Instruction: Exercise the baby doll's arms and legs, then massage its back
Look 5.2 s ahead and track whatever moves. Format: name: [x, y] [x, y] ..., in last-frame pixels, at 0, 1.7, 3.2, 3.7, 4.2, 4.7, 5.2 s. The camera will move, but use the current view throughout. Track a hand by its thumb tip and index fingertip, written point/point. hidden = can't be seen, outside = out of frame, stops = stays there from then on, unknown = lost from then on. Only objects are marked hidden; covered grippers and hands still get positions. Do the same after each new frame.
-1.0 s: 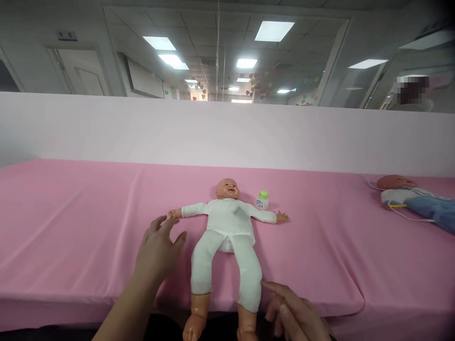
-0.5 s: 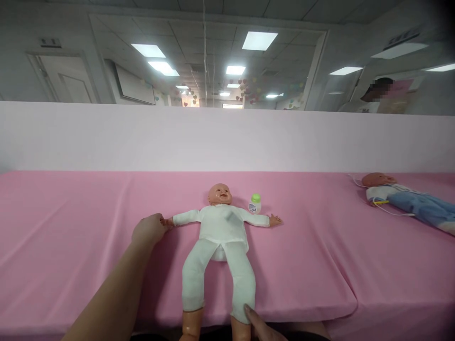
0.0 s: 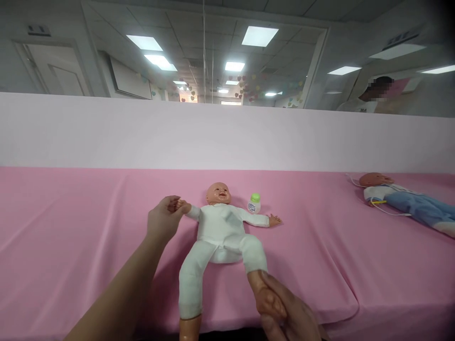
left hand: [185, 207]/[180, 201] [199, 208]/[199, 203] [196, 206]/[196, 202] [212, 217]/[215, 212] [171, 207]/[172, 207] [189, 203]/[188, 202] [214, 219]/[216, 213]
right hand: [262, 311]/[263, 274] [254, 289]/[248, 261] [260, 313]/[251, 280] [243, 251]/[238, 233] unknown

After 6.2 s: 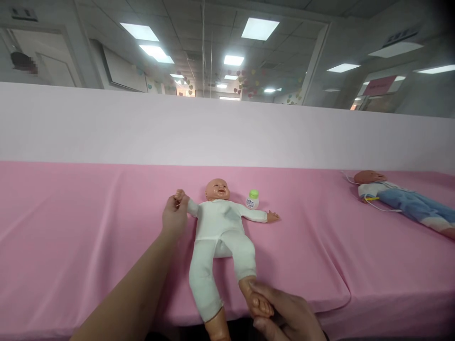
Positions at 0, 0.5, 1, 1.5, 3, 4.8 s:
left hand: [186, 199]/[186, 198] [213, 216]/[215, 209] [172, 203]/[172, 204] [187, 200]/[186, 200] [183, 199]/[182, 198] [222, 207]/[211, 197]

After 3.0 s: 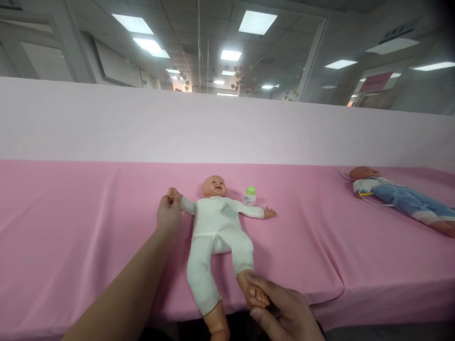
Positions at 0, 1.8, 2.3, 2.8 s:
left hand: [179, 196]/[178, 196] [219, 204]/[208, 193] stops

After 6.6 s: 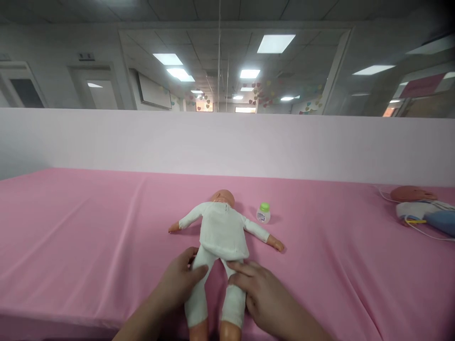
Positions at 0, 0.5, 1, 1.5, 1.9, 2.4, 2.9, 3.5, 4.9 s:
left hand: [205, 269]/[207, 263] [207, 252]/[212, 238] [218, 271]/[227, 255] [215, 258]/[221, 241] [217, 257]/[221, 240] [218, 246]/[223, 232] [217, 236]/[224, 227] [217, 228]/[224, 219] [218, 216]/[222, 207]
right hand: [252, 297]/[226, 294] [238, 264]/[230, 250] [227, 274]/[220, 256] [229, 262]/[226, 242] [226, 264]/[224, 240] [220, 259]/[223, 232] [220, 248]/[224, 225] [220, 237]/[222, 217] [225, 219]/[227, 207]

